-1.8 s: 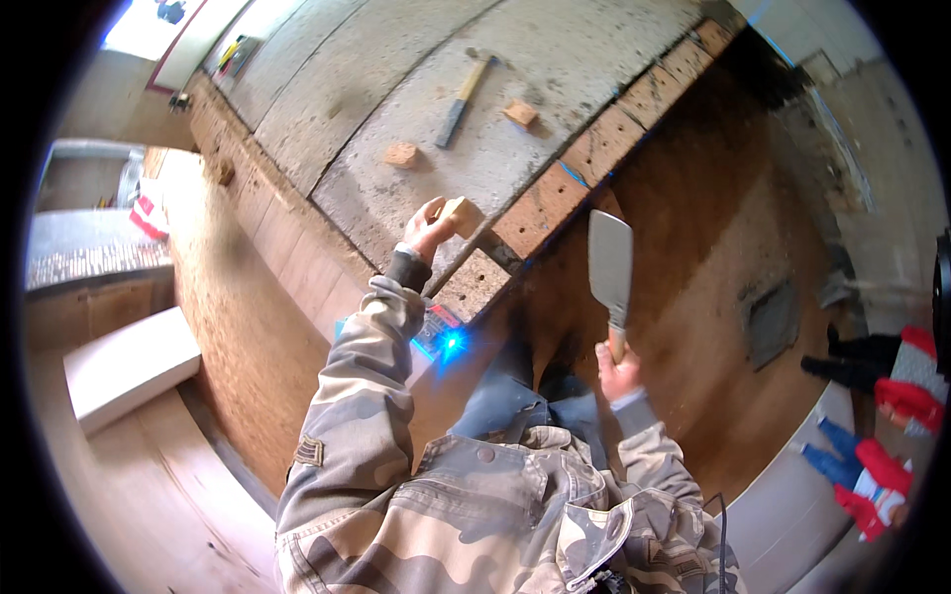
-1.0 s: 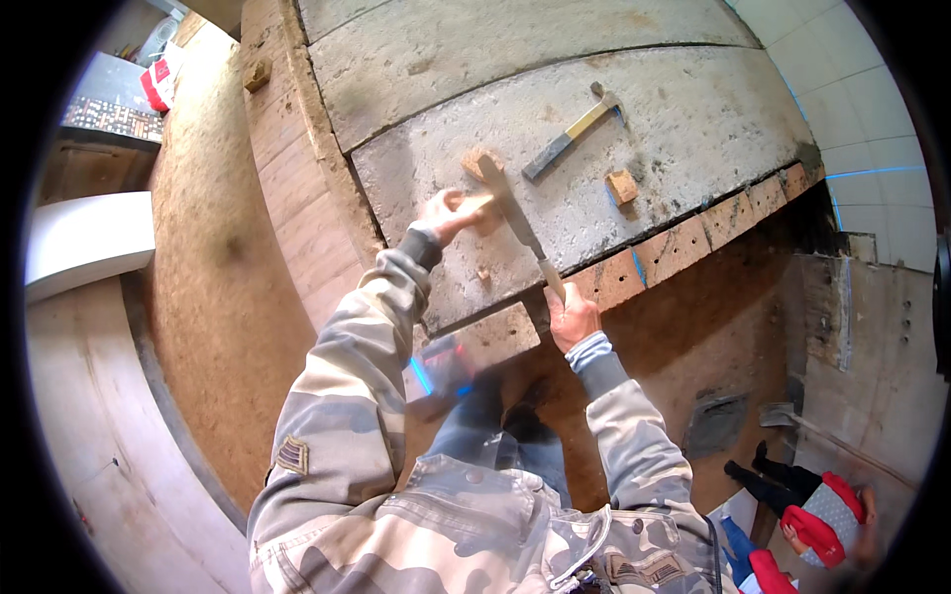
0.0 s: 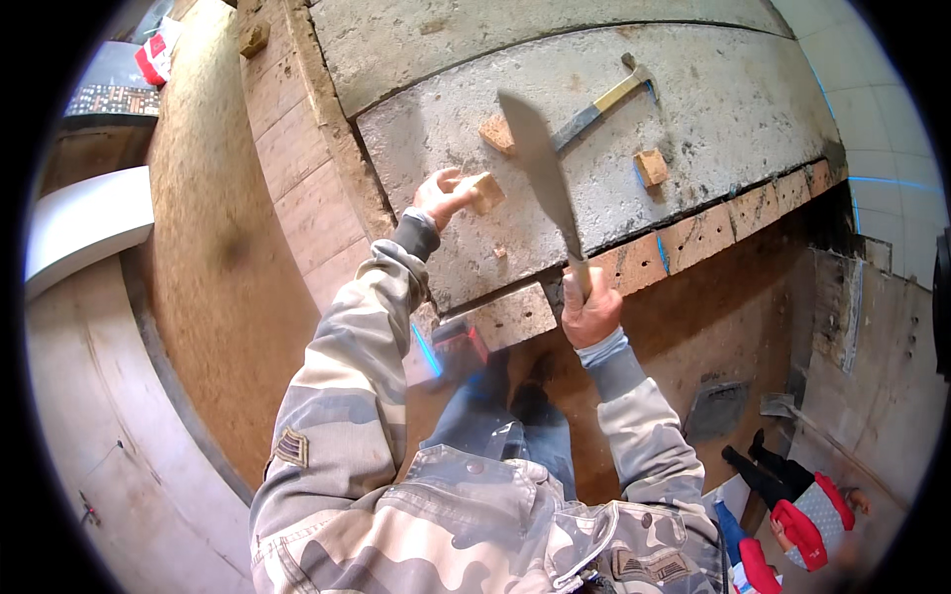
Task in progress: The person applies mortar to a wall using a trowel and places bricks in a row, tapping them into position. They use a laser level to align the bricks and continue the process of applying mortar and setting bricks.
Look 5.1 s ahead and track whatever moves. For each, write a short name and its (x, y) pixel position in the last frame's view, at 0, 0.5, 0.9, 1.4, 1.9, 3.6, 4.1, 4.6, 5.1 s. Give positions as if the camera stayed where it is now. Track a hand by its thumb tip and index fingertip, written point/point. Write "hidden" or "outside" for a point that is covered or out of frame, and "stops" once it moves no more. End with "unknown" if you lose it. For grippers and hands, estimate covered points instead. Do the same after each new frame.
brick trowel with wooden handle: (551, 193) (521, 224) (564, 222) (629, 360) (615, 429) (628, 453) (679, 429) (706, 398) (720, 400)
trimmed brick piece: (481, 192) (475, 195) (479, 203) (555, 300) hidden (590, 319) (688, 413) (705, 416) (709, 410)
left hand: (472, 194)/(456, 173) (471, 190)/(460, 170) (476, 215)/(464, 169) (557, 314)/(546, 270) (547, 284)/(538, 236) (601, 312)/(591, 300) (690, 412)/(696, 399) (713, 416)/(702, 397) (717, 405)/(704, 395)
right hand: (560, 277)/(573, 272) (557, 277)/(571, 278) (578, 293)/(588, 293) (604, 406)/(594, 418) (591, 457)/(576, 465) (604, 470)/(593, 472) (669, 443)/(658, 448) (698, 403)/(692, 403) (712, 406)/(705, 405)

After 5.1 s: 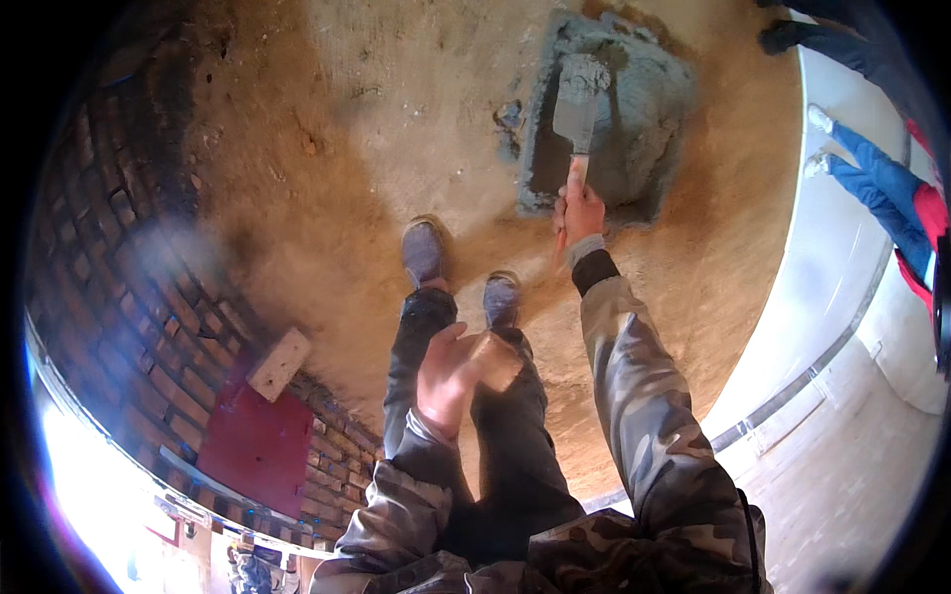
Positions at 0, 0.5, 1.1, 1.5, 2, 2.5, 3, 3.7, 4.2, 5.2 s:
brick trowel with wooden handle: (576, 131) (607, 246) (366, 569) (342, 581) (316, 547) (320, 532) (313, 537) (314, 543) (475, 519) (404, 531)
trimmed brick piece: (493, 361) (437, 544) (491, 574) (478, 588) outside outside outside (311, 569) (313, 547) (309, 540)
left hand: (474, 365)/(465, 329) (427, 534)/(418, 501) (492, 570)/(492, 559) (480, 587)/(481, 573) outside outside outside (320, 560)/(297, 553) (320, 539)/(288, 528) (315, 531)/(284, 526)
right hand: (577, 171)/(565, 193) (638, 327)/(632, 340) (414, 576)/(430, 571) (375, 585)/(385, 584) (348, 554)/(336, 545) (344, 542)/(346, 534) (333, 547)/(343, 544) (358, 564)/(369, 556) (487, 540)/(499, 540) (436, 553)/(449, 543)

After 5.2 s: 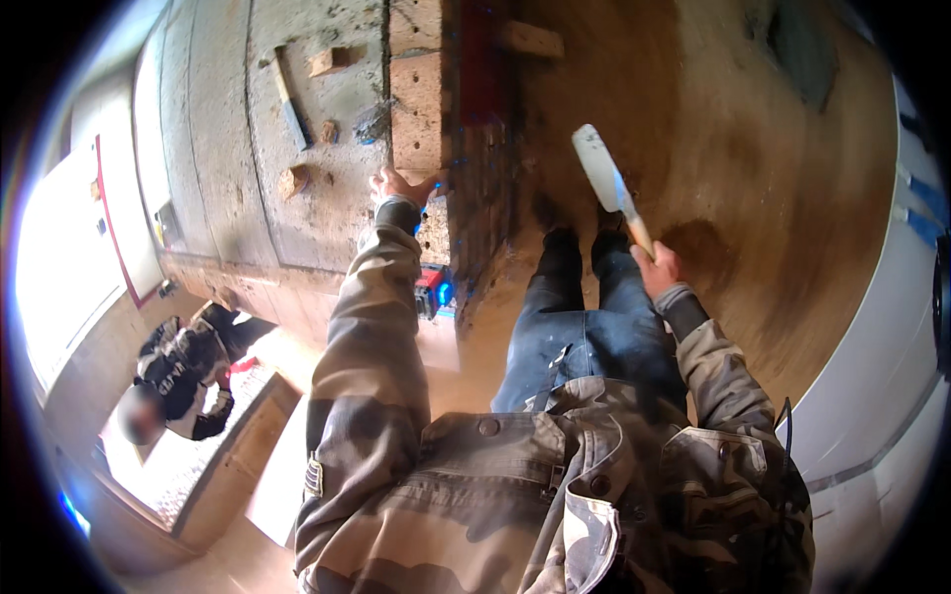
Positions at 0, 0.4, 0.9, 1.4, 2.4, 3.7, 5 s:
brick trowel with wooden handle: (612, 189) (410, 190) (435, 171) (442, 172) (443, 184) (483, 219) (523, 231)
left hand: (440, 180)/(382, 171) (490, 245)/(453, 234) (500, 234)/(463, 226) (497, 232)/(463, 226) (497, 232)/(465, 224) (447, 182)/(420, 184) (397, 309)/(400, 314)
right hand: (631, 248)/(644, 253) (475, 221)/(481, 207) (491, 195)/(495, 182) (502, 194)/(503, 182) (500, 207)/(510, 199) (500, 276)/(512, 277) (571, 272)/(576, 263)

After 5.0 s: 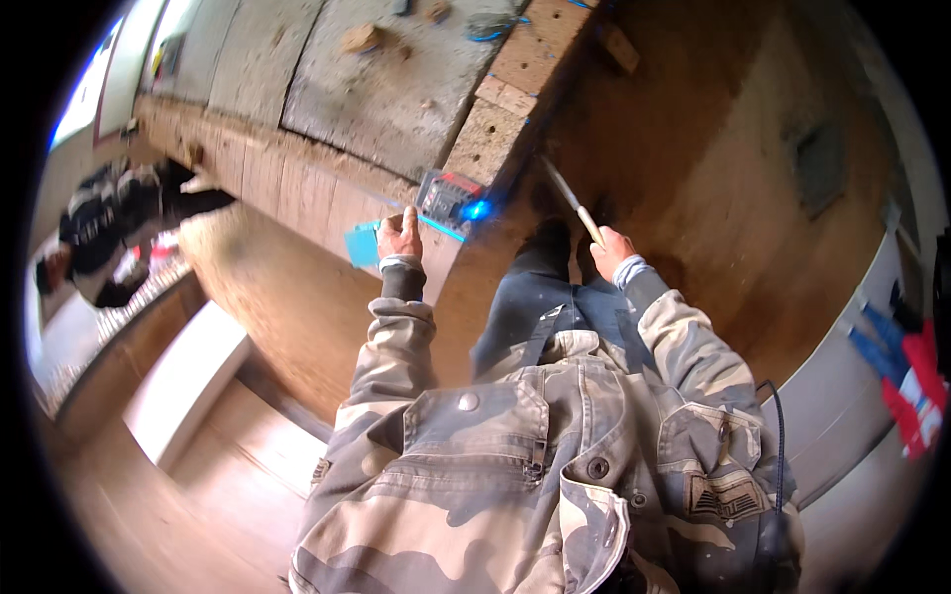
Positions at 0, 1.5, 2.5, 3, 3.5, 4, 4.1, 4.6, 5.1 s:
brick trowel with wooden handle: (565, 190) (585, 160) (607, 190) (600, 184) (594, 145) (472, 80) (451, 72) stops
red and grey laser level: (450, 200) (476, 205) (379, 93) (378, 102) (384, 91) (360, 110) (351, 135) (346, 202) (333, 215)
left hand: (411, 208)/(403, 218) (485, 218)/(423, 172) (386, 94)/(342, 88) (382, 131)/(335, 98) (390, 113)/(335, 81) (361, 118)/(333, 107) (336, 164)/(316, 125) (319, 271)/(296, 169) (337, 247)/(298, 197)
right hand: (594, 244)/(599, 239) (622, 212)/(639, 214) (632, 256)/(648, 265) (629, 249)/(644, 260) (629, 215)/(642, 221) (503, 133)/(513, 109) (475, 124)/(494, 107) (335, 174)/(345, 154) (450, 154)/(462, 156)

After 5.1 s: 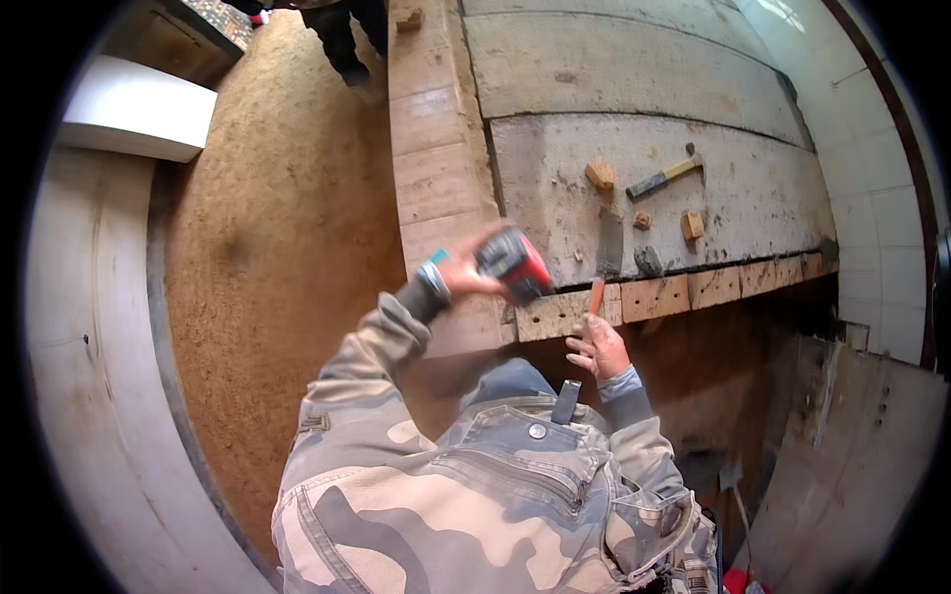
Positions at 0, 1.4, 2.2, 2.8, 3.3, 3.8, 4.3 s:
brick trowel with wooden handle: (606, 257) (599, 267) (700, 250) (727, 328) (664, 488) (684, 501) (689, 484)
red and grey laser level: (513, 266) (447, 203) stops
wedge-shaped orange brick chunk: (691, 226) (691, 226) (692, 225) (715, 177) stops
left hand: (506, 294)/(512, 225) (502, 330)/(479, 303) (541, 438)/(520, 438) (621, 330)/(612, 288) (620, 390)/(608, 381) (664, 435)/(654, 425) (658, 444)/(653, 431)
right hand: (593, 318)/(582, 319) (633, 300)/(638, 296) (723, 282)/(728, 281) (706, 362)/(707, 372) (640, 494)/(633, 502) (664, 515)/(660, 520) (674, 497)/(668, 500)

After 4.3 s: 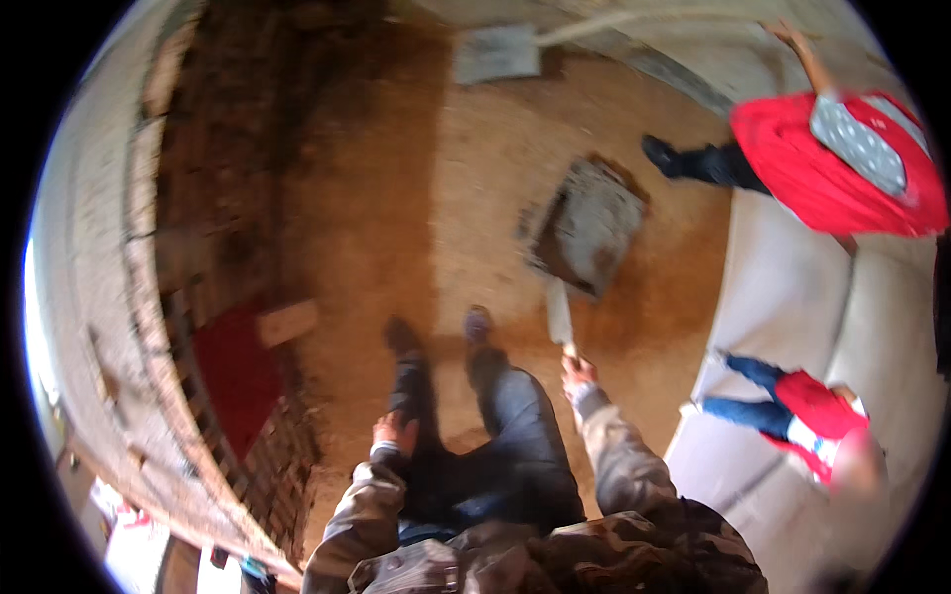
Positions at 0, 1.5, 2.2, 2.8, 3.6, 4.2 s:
brick trowel with wooden handle: (562, 319) (557, 256) (571, 228) (615, 194) (416, 85) (296, 101)
left hand: (415, 424)/(399, 414) (415, 412)/(400, 411) (426, 410)/(409, 408) (411, 441)/(405, 437) (309, 422)/(305, 419) (310, 425)/(322, 424)
right hand: (567, 356)/(566, 367) (551, 278)/(543, 291) (574, 263)/(566, 281) (638, 254)/(629, 285) (465, 146)/(465, 198) (342, 109)/(364, 146)

